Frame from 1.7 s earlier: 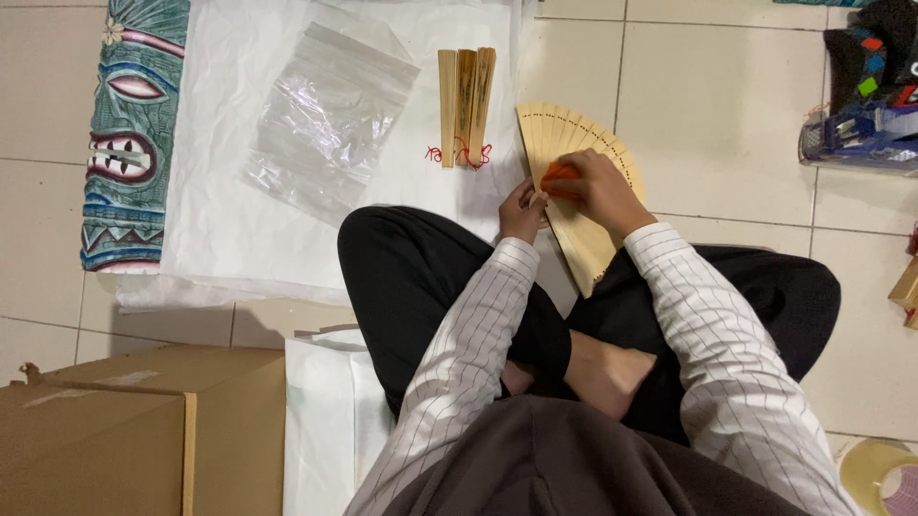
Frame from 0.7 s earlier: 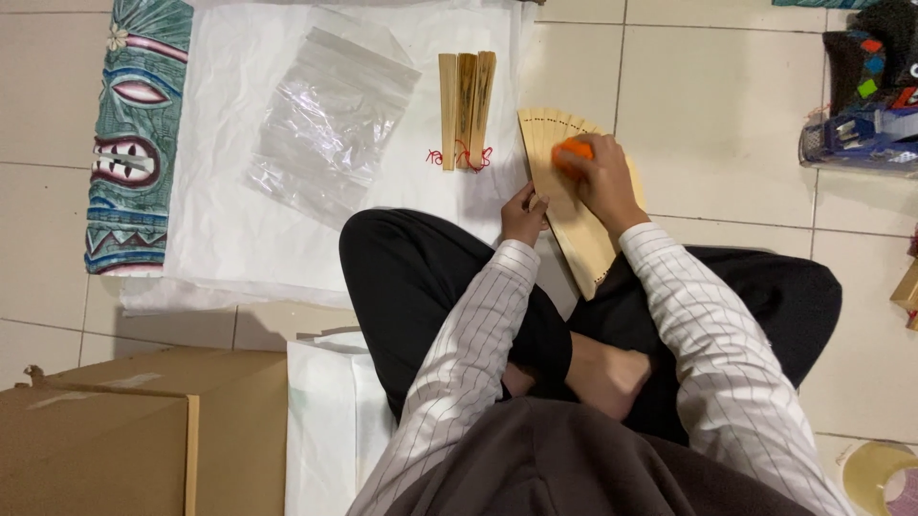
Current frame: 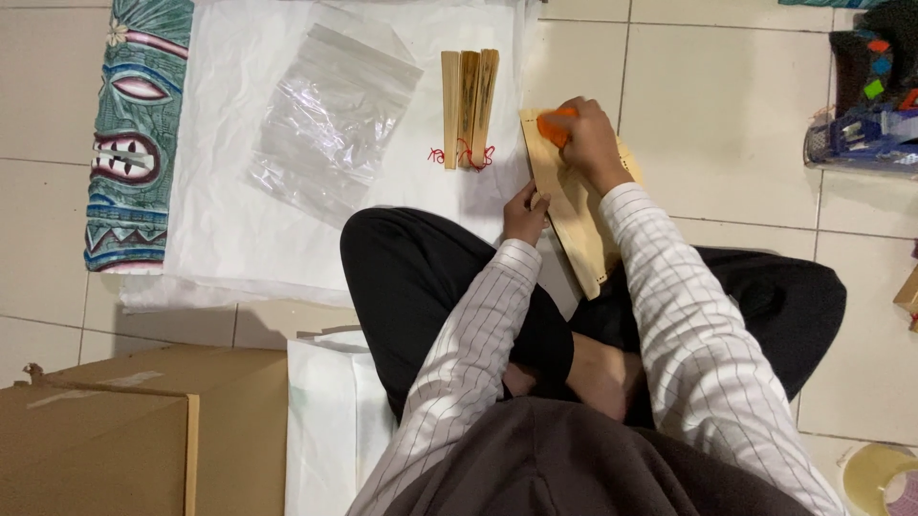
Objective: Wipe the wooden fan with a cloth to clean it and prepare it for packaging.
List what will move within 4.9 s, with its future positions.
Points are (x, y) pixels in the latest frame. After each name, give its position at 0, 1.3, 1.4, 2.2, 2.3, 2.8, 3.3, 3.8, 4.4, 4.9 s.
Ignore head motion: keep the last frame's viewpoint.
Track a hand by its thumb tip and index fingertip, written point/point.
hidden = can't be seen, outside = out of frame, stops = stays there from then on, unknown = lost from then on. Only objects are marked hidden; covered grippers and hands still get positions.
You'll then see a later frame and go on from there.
open wooden fan with butterfly print: (574, 196) (588, 195) (588, 192) (582, 132) (580, 134) (586, 207) (588, 209) (589, 211) (588, 203) (575, 224)
orange cloth: (556, 125) (622, 97) (644, 106) (659, 171) (658, 169) (679, 160) (671, 167) (673, 168) (680, 152) (640, 167)
left hand: (547, 194)/(535, 182) (552, 198)/(542, 181) (550, 197)/(540, 179) (538, 147)/(529, 131) (522, 137)/(515, 122) (541, 185)/(540, 173) (554, 176)/(555, 167) (553, 179)/(561, 181) (558, 178)/(563, 175) (550, 190)/(553, 190)
right hand: (565, 134)/(553, 122) (622, 105)/(611, 96) (662, 118)/(642, 86) (658, 178)/(661, 148) (656, 175)/(660, 147) (669, 169)/(673, 142) (658, 174)/(663, 152) (659, 173)/(662, 151) (680, 166)/(686, 134) (639, 173)/(635, 169)

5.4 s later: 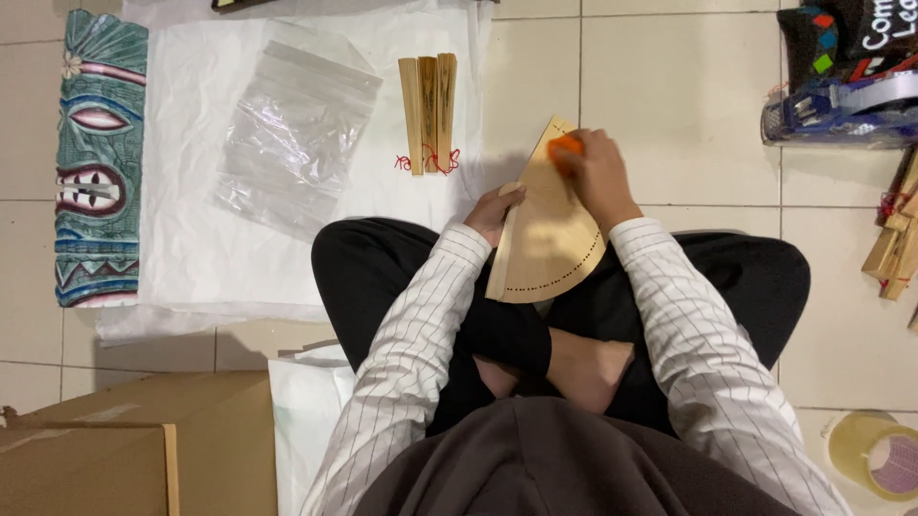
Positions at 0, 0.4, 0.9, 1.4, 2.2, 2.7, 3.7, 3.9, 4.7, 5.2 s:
orange cloth: (565, 152) (538, 169) (565, 136) (571, 138) (573, 160) (572, 165) (581, 149) (600, 144) (580, 141) (556, 147)
right hand: (567, 161)/(561, 159) (525, 179)/(519, 177) (566, 143)/(550, 138) (580, 149)/(558, 143) (581, 173)/(565, 162) (574, 173)/(560, 165) (580, 157)/(571, 154) (601, 157)/(591, 145) (576, 147)/(570, 147) (553, 161)/(544, 148)

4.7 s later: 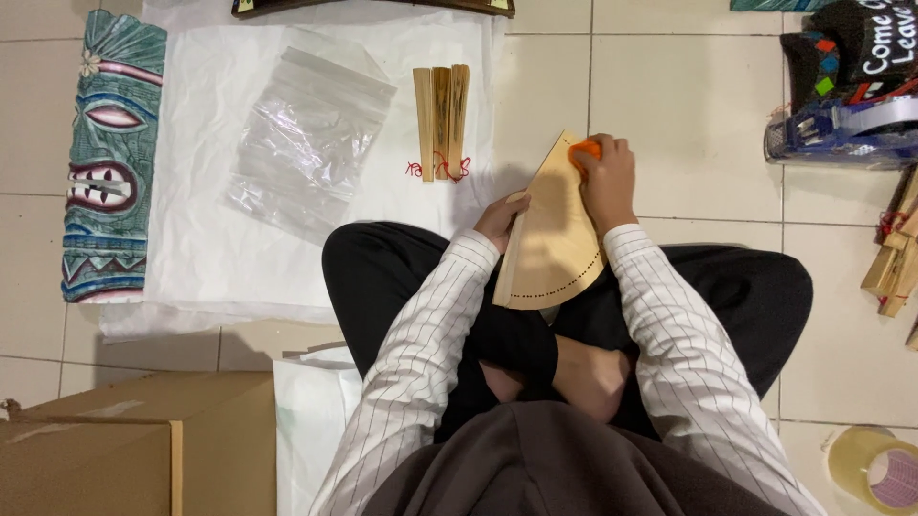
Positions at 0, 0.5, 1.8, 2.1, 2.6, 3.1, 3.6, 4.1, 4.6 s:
open wooden fan with butterfly print: (555, 229) (553, 230) (555, 209) (558, 199) (532, 161) (541, 156) (563, 158) (543, 161) (544, 159)
orange cloth: (584, 155) (560, 160) (564, 182) (629, 170) (640, 186) (612, 215) (649, 198) (627, 198) (623, 204)
left hand: (528, 196)/(532, 190) (529, 197)/(531, 191) (519, 181)/(521, 177) (516, 177)/(517, 169) (482, 159)/(480, 150) (488, 160)/(498, 153) (516, 174)/(513, 158) (497, 171)/(492, 158) (525, 186)/(501, 150)
right hand: (580, 160)/(574, 160) (557, 173)/(549, 161) (571, 193)/(548, 182) (632, 189)/(624, 170) (636, 185)/(651, 167) (590, 192)/(600, 189) (631, 175)/(638, 172) (608, 184)/(620, 183) (602, 188)/(619, 189)

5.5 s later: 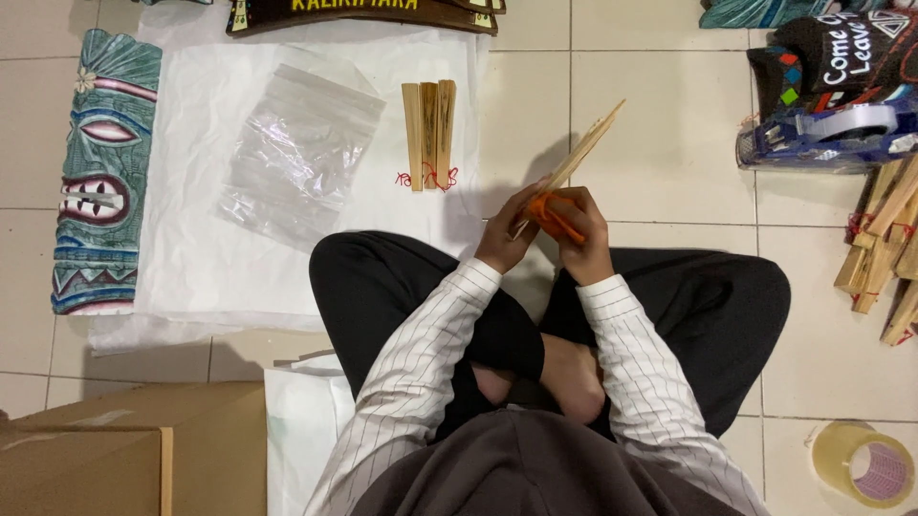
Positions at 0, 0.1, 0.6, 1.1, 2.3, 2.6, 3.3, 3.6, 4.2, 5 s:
open wooden fan with butterfly print: (571, 162) (570, 162) (562, 194) (558, 189) (531, 182) (528, 181) (547, 198) (565, 206) (592, 226) (589, 215)
orange cloth: (554, 216) (551, 215) (563, 208) (564, 213) (574, 228) (553, 242) (603, 190) (642, 206) (684, 208) (673, 199)
left hand: (542, 217)/(541, 180) (540, 222)/(537, 185) (542, 217)/(532, 203) (525, 213)/(529, 204) (528, 216)/(538, 198) (531, 222)/(541, 204) (503, 196)/(491, 185) (519, 199)/(508, 187) (541, 210)/(538, 188) (534, 212)/(536, 203)
right hand: (554, 216)/(542, 205) (552, 216)/(538, 204) (564, 214)/(554, 198) (562, 207)/(548, 206) (579, 230)/(556, 233) (558, 248)/(539, 247) (601, 191)/(613, 175) (626, 186)/(632, 178) (661, 190)/(667, 184) (671, 178)/(674, 174)

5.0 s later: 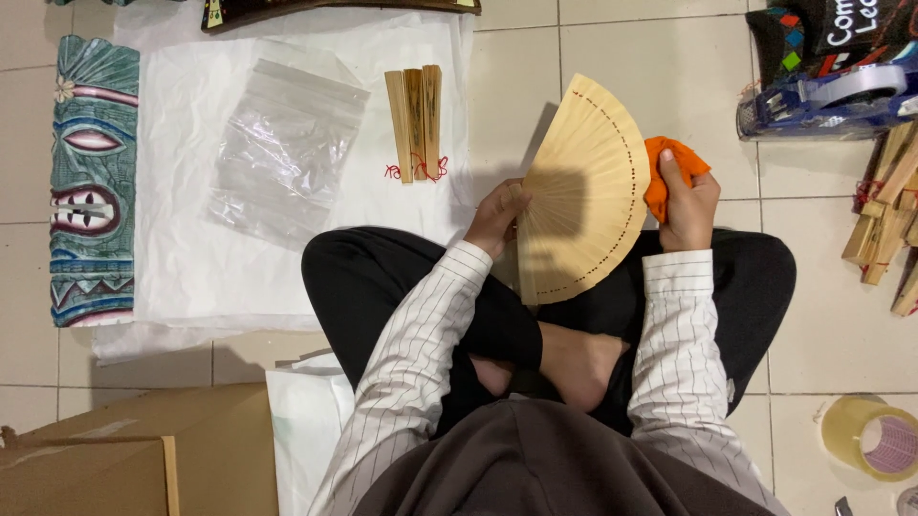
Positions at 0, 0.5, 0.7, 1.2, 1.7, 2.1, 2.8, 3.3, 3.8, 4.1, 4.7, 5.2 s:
open wooden fan with butterfly print: (584, 193) (553, 184) (555, 190) (536, 196) (533, 197) (528, 194) (523, 187) (525, 183) (527, 188) (528, 187) (537, 190) (547, 185)
orange cloth: (670, 172) (623, 168) (536, 193) (590, 173) (577, 179) (578, 182) (591, 181) (601, 170) (538, 188) (593, 165) (547, 179) (524, 176)
left hand: (528, 193)/(530, 183) (517, 181)/(504, 173) (514, 182)/(504, 175) (498, 183)/(490, 180) (494, 183)/(487, 183) (491, 181)/(482, 180) (486, 180)/(477, 178) (481, 178)/(472, 174) (492, 178)/(483, 175) (495, 179)/(484, 174) (510, 183)/(502, 173) (516, 183)/(505, 170)
right hand: (666, 150)/(669, 146) (617, 164)/(636, 141) (533, 204)/(517, 186) (595, 190)/(584, 168) (573, 200)/(563, 177) (578, 198)/(566, 180) (591, 196)/(583, 179) (605, 172)/(618, 148) (535, 200)/(527, 186) (596, 166)/(605, 149) (529, 184)/(524, 178) (516, 192)/(514, 184)

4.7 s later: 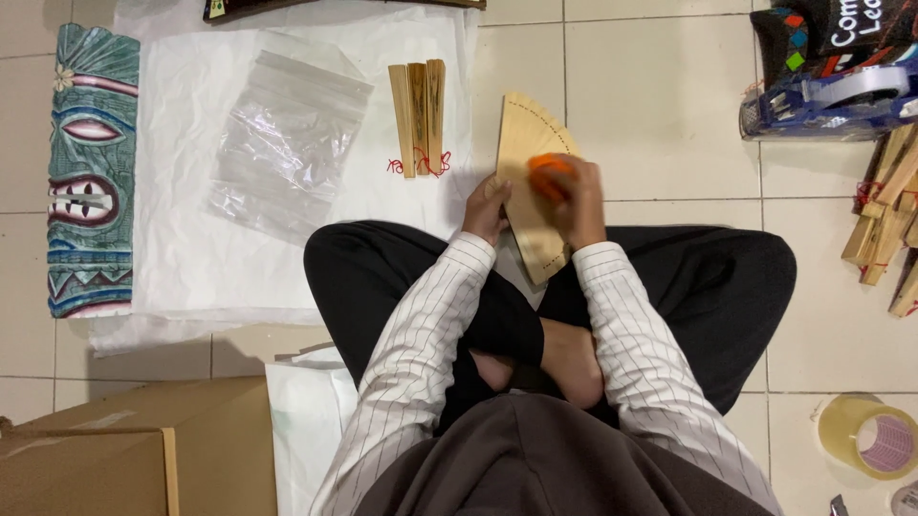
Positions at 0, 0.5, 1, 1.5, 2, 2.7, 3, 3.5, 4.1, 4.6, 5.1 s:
open wooden fan with butterfly print: (539, 186) (549, 182) (558, 176) (561, 178) (532, 179) (525, 182) (524, 184) (522, 182) (521, 182) (522, 178) (537, 133)
orange cloth: (549, 175) (526, 172) (541, 159) (607, 145) (606, 152) (565, 170) (586, 165) (574, 173) (567, 174) (586, 170) (606, 181)
left hand: (512, 179)/(504, 169) (518, 179)/(507, 166) (530, 181)/(523, 160) (529, 193)/(522, 173) (500, 176)/(491, 164) (494, 177)/(483, 171) (492, 177)/(482, 172) (490, 177)/(478, 172) (491, 176)/(476, 173) (490, 174)/(474, 168) (523, 184)/(541, 169)
right hand: (531, 180)/(527, 174) (518, 188)/(516, 180) (530, 173)/(530, 173) (608, 170)/(601, 137) (610, 175)/(605, 142) (561, 186)/(553, 172) (586, 186)/(580, 166) (576, 192)/(566, 179) (567, 193)/(558, 176) (583, 189)/(577, 173) (616, 187)/(615, 162)

